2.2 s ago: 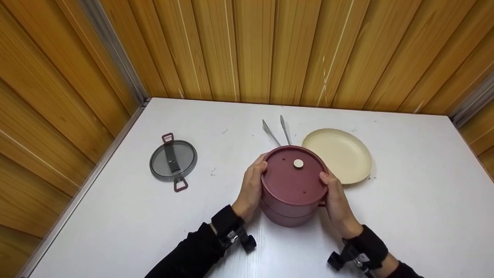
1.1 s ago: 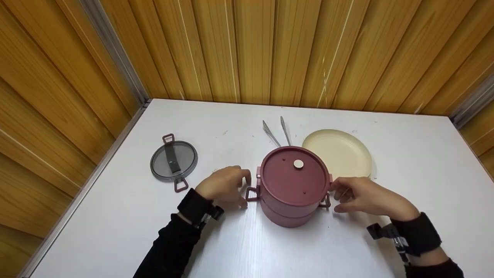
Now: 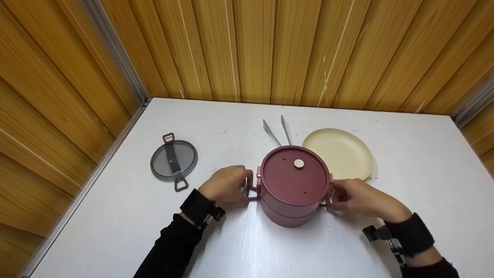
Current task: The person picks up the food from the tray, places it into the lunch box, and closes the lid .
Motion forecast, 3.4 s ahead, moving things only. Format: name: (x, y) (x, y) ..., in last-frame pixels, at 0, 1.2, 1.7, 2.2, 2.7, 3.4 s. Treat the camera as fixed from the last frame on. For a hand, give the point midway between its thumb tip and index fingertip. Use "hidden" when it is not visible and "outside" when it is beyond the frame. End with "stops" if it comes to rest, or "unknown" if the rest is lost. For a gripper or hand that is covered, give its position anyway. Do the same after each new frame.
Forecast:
left hand: (250, 198) (263, 196) (264, 196) (264, 195) (251, 185) (198, 151)
right hand: (329, 206) (324, 202) (324, 202) (325, 200) (329, 184) (332, 165)

